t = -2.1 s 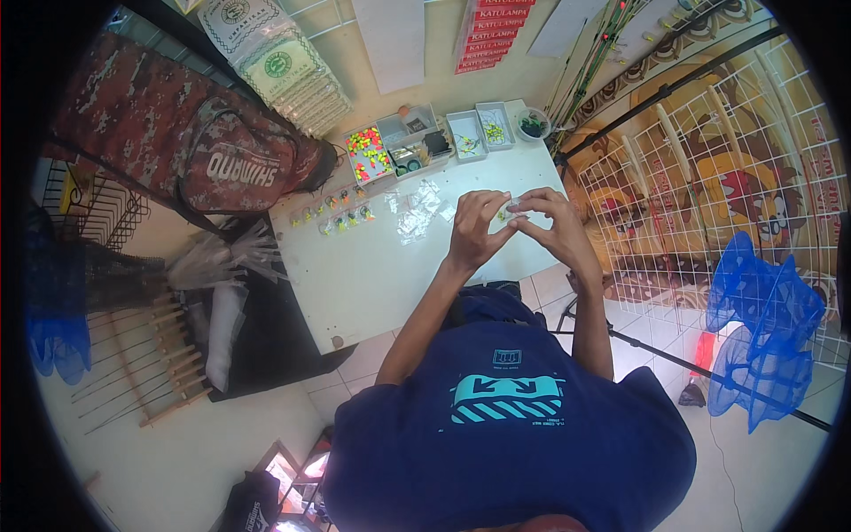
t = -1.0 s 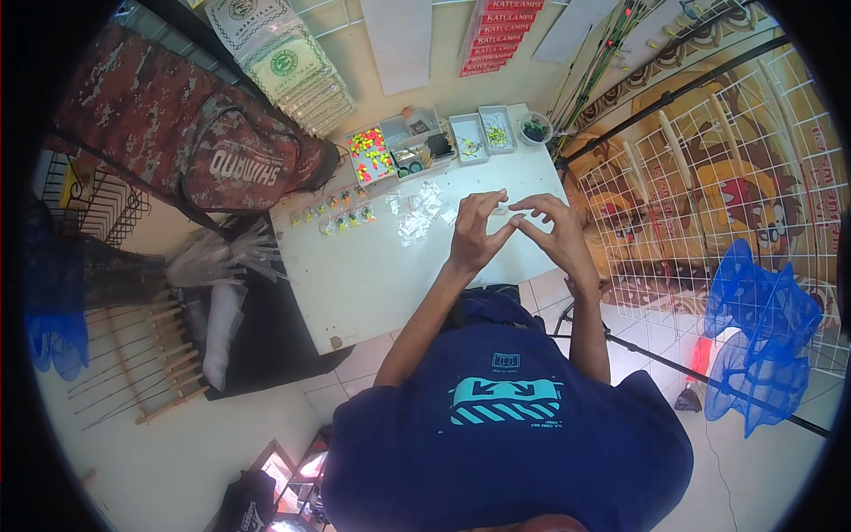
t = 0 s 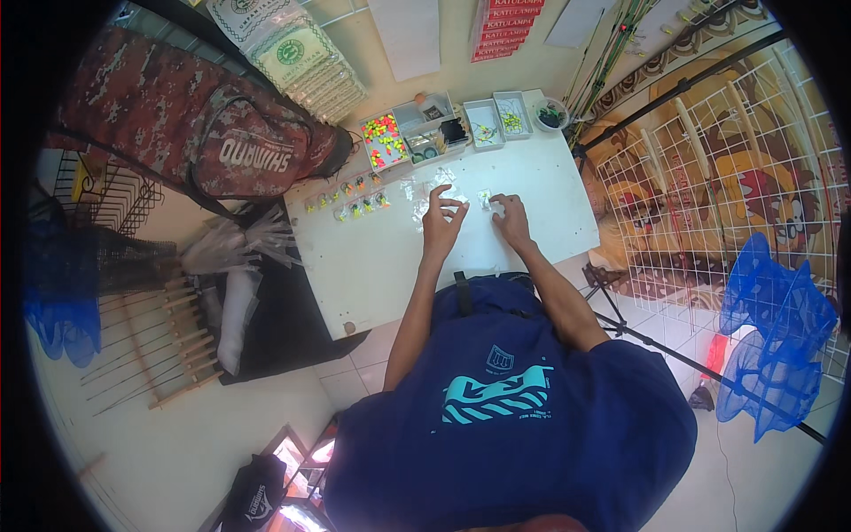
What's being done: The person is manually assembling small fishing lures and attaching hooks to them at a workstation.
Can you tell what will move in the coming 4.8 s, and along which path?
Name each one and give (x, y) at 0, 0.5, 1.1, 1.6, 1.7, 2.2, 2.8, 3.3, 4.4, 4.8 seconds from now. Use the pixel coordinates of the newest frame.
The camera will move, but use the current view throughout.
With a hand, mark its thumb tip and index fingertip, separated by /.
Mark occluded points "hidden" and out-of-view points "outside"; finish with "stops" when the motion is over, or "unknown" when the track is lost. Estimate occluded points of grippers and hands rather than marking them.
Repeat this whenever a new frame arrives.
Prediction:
small clear bag with yellow-green lure: (487, 201) (484, 195) (491, 201) (487, 196) (487, 196) (493, 202) (492, 201) (498, 200) (505, 238) (516, 236)
left hand: (468, 206)/(450, 187) (482, 220)/(470, 183) (500, 217)/(492, 189) (502, 210)/(490, 183) (502, 210)/(491, 183) (505, 212)/(497, 185) (510, 214)/(498, 186) (510, 210)/(499, 190) (503, 229)/(500, 228) (508, 230)/(509, 230)
right hand: (496, 213)/(497, 200) (496, 200)/(497, 198) (506, 204)/(504, 200) (520, 203)/(507, 192) (519, 205)/(506, 193) (513, 210)/(498, 198) (524, 206)/(507, 197) (514, 202)/(518, 193) (511, 229)/(517, 221) (520, 225)/(527, 212)

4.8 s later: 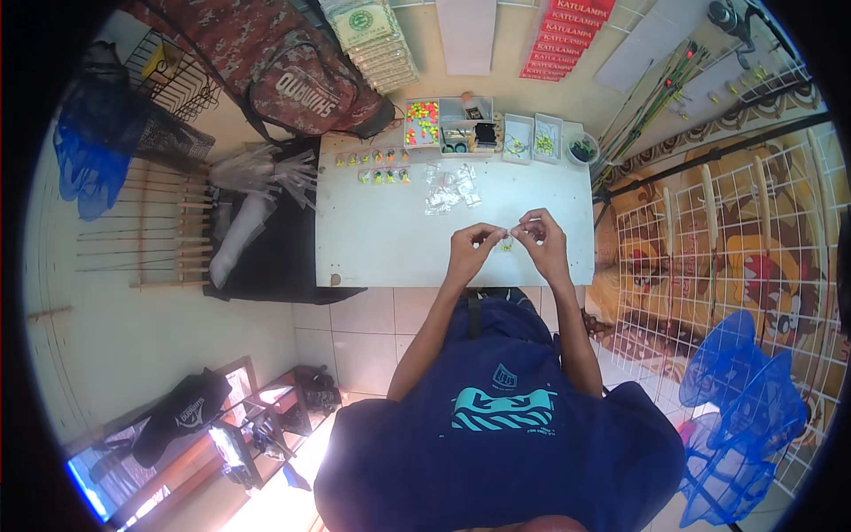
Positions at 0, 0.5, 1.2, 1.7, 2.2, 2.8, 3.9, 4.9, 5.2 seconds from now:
small clear bag with yellow-green lure: (507, 242) (481, 245) (361, 219) (350, 183) stops
left hand: (501, 233)/(502, 235) (479, 243)/(477, 238) (379, 229)/(380, 229) (363, 193)/(359, 195) (368, 198)/(352, 180) (364, 209)/(363, 185) (364, 205)/(363, 182) (380, 245)/(373, 219) (395, 251)/(389, 228)
right hand: (514, 232)/(524, 223) (489, 235)/(497, 227) (381, 222)/(383, 221) (388, 228)/(391, 226) (396, 237)/(395, 234) (395, 238)/(393, 236) (393, 239)/(392, 237) (483, 212)/(497, 207) (479, 213)/(488, 211)

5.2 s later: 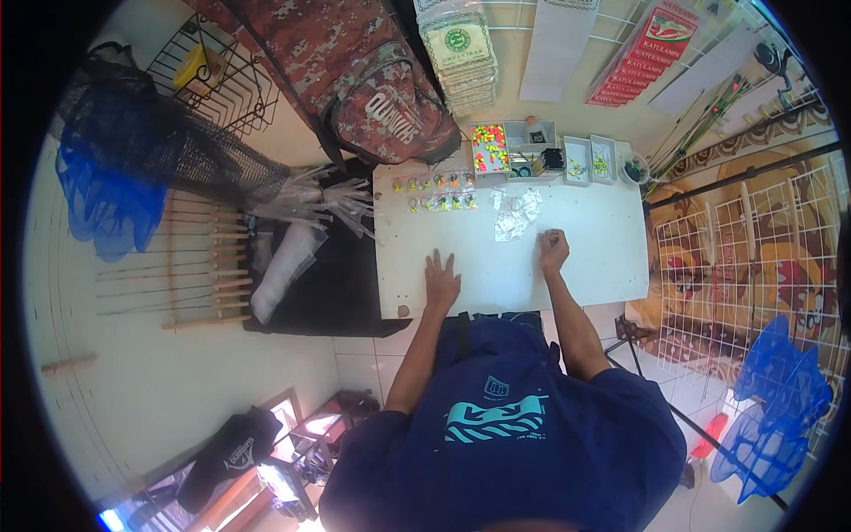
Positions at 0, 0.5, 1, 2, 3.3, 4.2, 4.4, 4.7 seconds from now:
small empty clear plastic bag: (544, 237) (530, 276) (555, 267) (546, 261) stops
left hand: (457, 278)/(449, 255) (538, 284)/(531, 273) (557, 280)/(557, 267) (544, 265)/(540, 259) (549, 267)/(546, 257) (543, 262)/(543, 249) (547, 264)/(547, 251) (553, 270)/(554, 251)
right hand: (536, 235)/(544, 233) (532, 274)/(537, 267) (550, 267)/(557, 260) (547, 258)/(543, 259) (548, 260)/(550, 258) stops

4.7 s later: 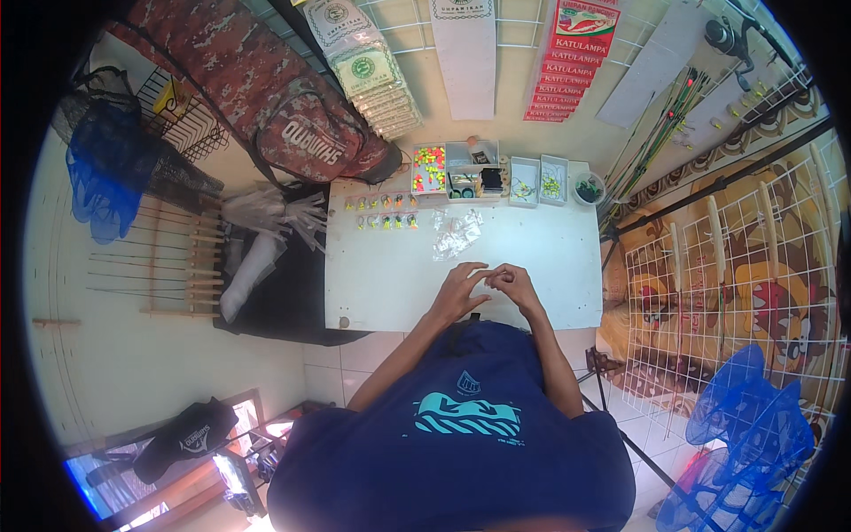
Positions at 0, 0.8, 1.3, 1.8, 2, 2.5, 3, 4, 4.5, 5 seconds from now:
small yellow-green fishing lure: hidden hidden hidden hidden hidden hidden hidden (566, 186) (562, 173) (534, 181)
left hand: (488, 292)/(490, 272) (486, 280)/(481, 264) (491, 283)/(486, 265) (488, 280)/(482, 256) (489, 279)/(486, 259) (482, 276)/(477, 272) (485, 287)/(479, 264) (474, 286)/(467, 273) (466, 283)/(456, 271) (473, 251)/(466, 240)
right hand: (490, 281)/(490, 277) (497, 274)/(487, 268) (486, 276)/(484, 273) (493, 267)/(486, 267) (489, 271)/(484, 270) (520, 253)/(519, 250) (555, 199)/(554, 198) (562, 186)/(562, 181) (561, 170)/(564, 168) (542, 179)/(537, 175)

